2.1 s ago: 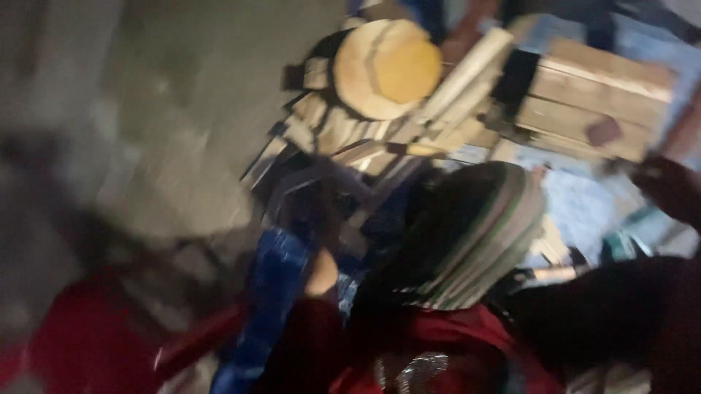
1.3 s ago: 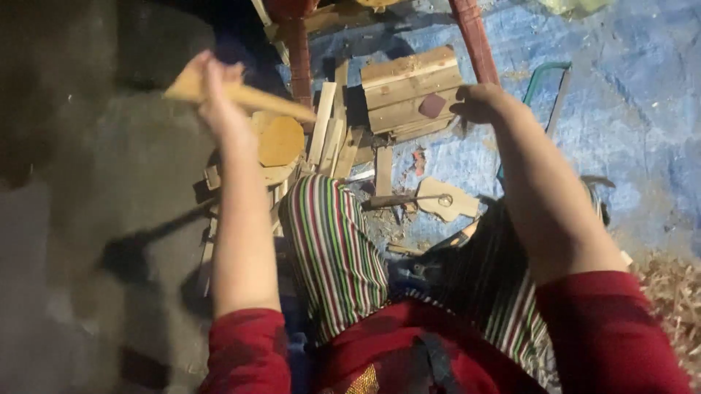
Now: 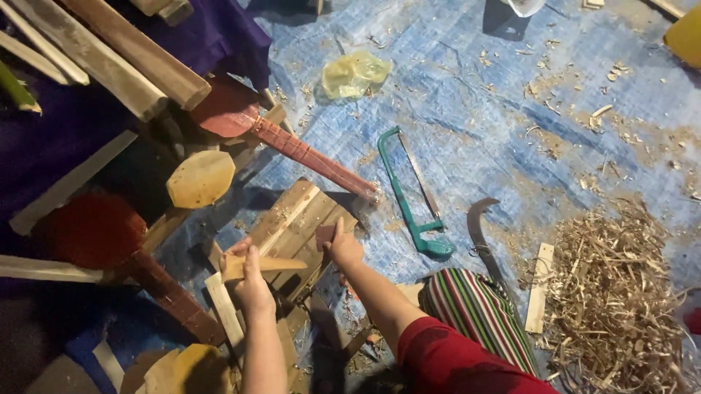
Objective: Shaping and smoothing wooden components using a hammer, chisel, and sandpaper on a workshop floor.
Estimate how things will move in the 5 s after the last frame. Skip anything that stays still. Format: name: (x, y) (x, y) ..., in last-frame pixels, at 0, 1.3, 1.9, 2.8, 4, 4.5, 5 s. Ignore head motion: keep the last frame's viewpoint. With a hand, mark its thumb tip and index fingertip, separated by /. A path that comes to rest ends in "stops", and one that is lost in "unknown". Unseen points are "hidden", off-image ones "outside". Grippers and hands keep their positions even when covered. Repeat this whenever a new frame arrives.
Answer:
long pale wooden strip with a pointed end: (263, 265) (261, 248) (266, 237) (277, 233) (270, 237) (262, 235) (269, 237)
small square of sandpaper: (326, 236) hidden hidden (289, 216) hidden hidden (339, 188)
left hand: (248, 247)/(242, 249) (179, 275)/(189, 242) (185, 264)/(203, 234) (191, 264)/(214, 238) (199, 271)/(216, 235) (184, 278)/(201, 239) (202, 260)/(211, 236)
right hand: (325, 243)/(342, 219) (233, 280)/(217, 265) (258, 259)/(227, 248) (303, 225)/(286, 217) (339, 198)/(332, 187) (339, 197)/(329, 185) (334, 204)/(329, 198)

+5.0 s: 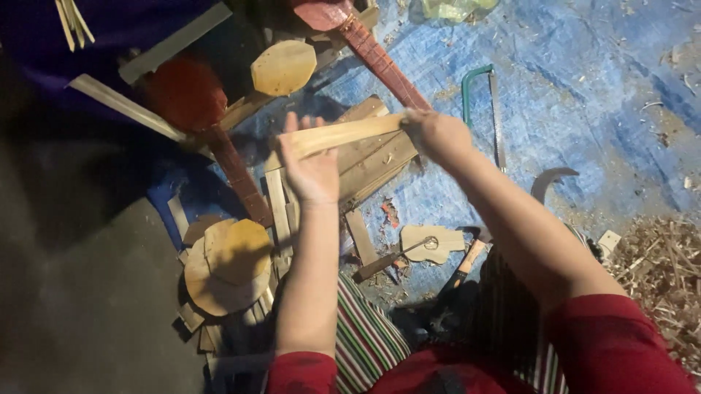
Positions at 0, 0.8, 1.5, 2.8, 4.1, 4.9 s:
long pale wooden strip with a pointed end: (342, 134) (351, 136) (363, 131) (348, 123) (325, 135) (344, 127)
small square of sandpaper: (410, 116) (375, 130) (378, 117) (415, 84) (428, 123) (449, 119)
left hand: (278, 135)/(289, 116) (290, 123)/(303, 126) (314, 128)/(327, 114) (291, 131)/(308, 109) (258, 149)/(268, 119) (285, 138)/(296, 126)
right hand: (409, 122)/(405, 116) (386, 132)/(375, 119) (382, 133)/(377, 127) (427, 94)/(419, 84) (419, 103)/(426, 110) (452, 101)/(444, 103)

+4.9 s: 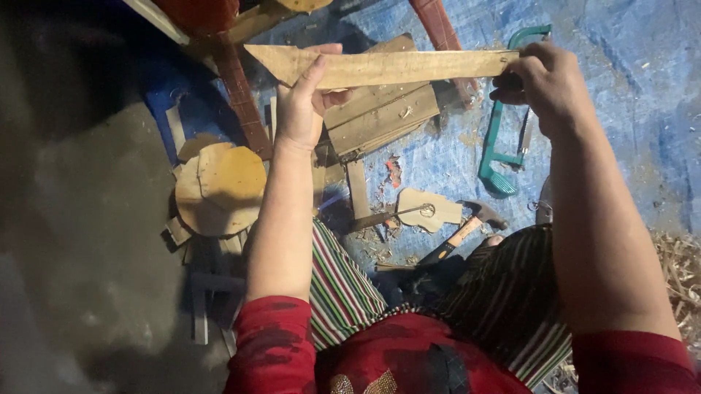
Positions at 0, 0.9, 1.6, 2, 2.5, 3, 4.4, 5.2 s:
long pale wooden strip with a pointed end: (389, 67) (380, 85) (391, 83) (392, 86) (361, 67) (385, 73) (397, 84) (372, 73)
small square of sandpaper: (507, 83) (447, 76) (470, 49) (420, 69) (471, 67) hidden (365, 94) (457, 58)
left hand: (321, 63)/(335, 52) (335, 67)/(366, 64) (339, 83)/(350, 79) (347, 78)/(375, 65) (323, 64)/(328, 51) (353, 70)/(339, 59) (312, 79)/(346, 60) (280, 69)/(311, 45)
right hand: (518, 62)/(506, 63) (470, 89)/(450, 50) (466, 72)/(460, 56) (433, 88)/(420, 73) (477, 67)/(469, 61) (408, 100)/(404, 93) (392, 113)/(356, 102) (468, 78)/(451, 64)

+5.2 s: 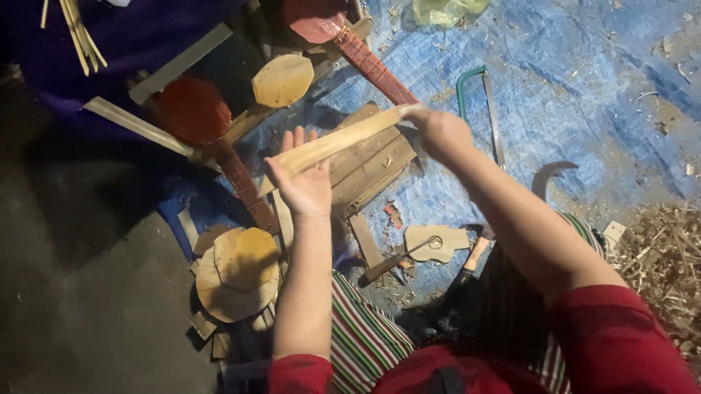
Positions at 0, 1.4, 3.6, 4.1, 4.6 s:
long pale wooden strip with a pointed end: (340, 140) (328, 159) (317, 129) (304, 134) (339, 166)
small square of sandpaper: (407, 112) hidden hidden hidden (342, 162)
left hand: (266, 156)/(287, 132) (330, 164)/(325, 156) unknown
right hand: (421, 124)/(404, 117) (364, 175)/(361, 163) (350, 144)/(351, 135) (343, 144)/(340, 136) (350, 172)/(338, 163)

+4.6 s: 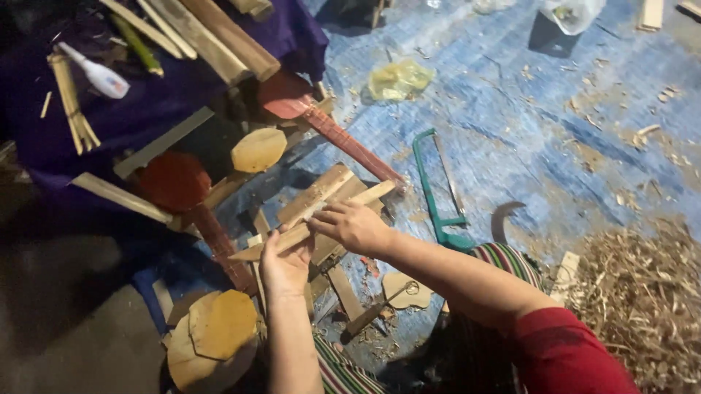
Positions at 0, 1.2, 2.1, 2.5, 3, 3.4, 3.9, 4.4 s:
long pale wooden strip with a pointed end: (310, 225) (334, 230) (311, 232) (317, 235) (333, 226) (345, 226) stops
small square of sandpaper: (311, 219) (309, 237) (355, 185) (325, 220) (317, 233) (328, 231) stops
left hand: (272, 232)/(284, 228) (308, 234)/(312, 231) (269, 249)/(289, 231) (279, 243)/(298, 234) (308, 233)/(320, 236) (320, 227)/(330, 232) (317, 229)/(328, 221) (340, 238)/(335, 231)
right hand: (319, 226)/(308, 221) (335, 250)/(312, 247) (368, 196)/(356, 188) (352, 228)/(326, 223) (340, 243)/(317, 240) (333, 252)/(321, 246) (331, 250)/(319, 245) (337, 223)/(338, 221)

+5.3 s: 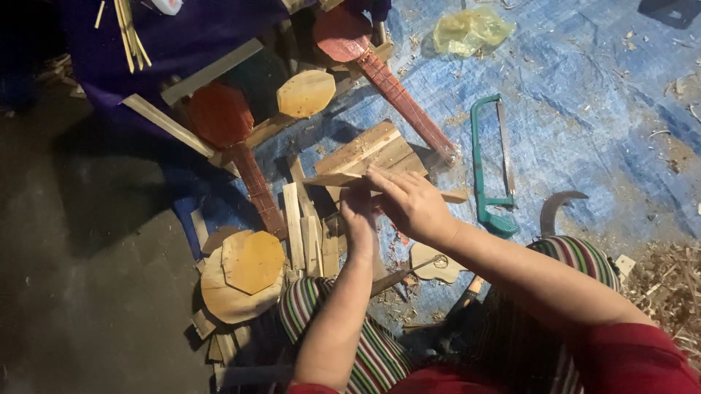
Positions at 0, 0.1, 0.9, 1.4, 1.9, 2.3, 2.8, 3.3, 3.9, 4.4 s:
long pale wooden strip with a pointed end: (378, 185) (375, 183) (375, 184) (375, 187) (396, 206) (392, 201) (387, 191) (406, 195) (424, 179) (378, 170)
small square of sandpaper: (369, 175) (368, 177) (377, 184) (381, 179) (377, 178) (378, 174) (384, 167) (362, 184) (362, 186) (396, 159)
left hand: (355, 191)/(361, 186) (366, 191)/(365, 185) (379, 186)/(379, 191) (382, 191)/(375, 198) (363, 185)/(361, 191) (361, 185)/(359, 192) (361, 189)/(360, 200) (391, 203)/(380, 211) (385, 201)/(363, 182) (351, 191)/(328, 176)
right hand: (382, 199)/(367, 172) (380, 190)/(368, 175) (376, 193)/(375, 184) (379, 185)/(382, 187) (380, 184)/(382, 183) (386, 188)/(389, 191) (377, 170)/(377, 175) (376, 199)/(359, 182) (374, 199)/(359, 186) (413, 167)/(398, 160)

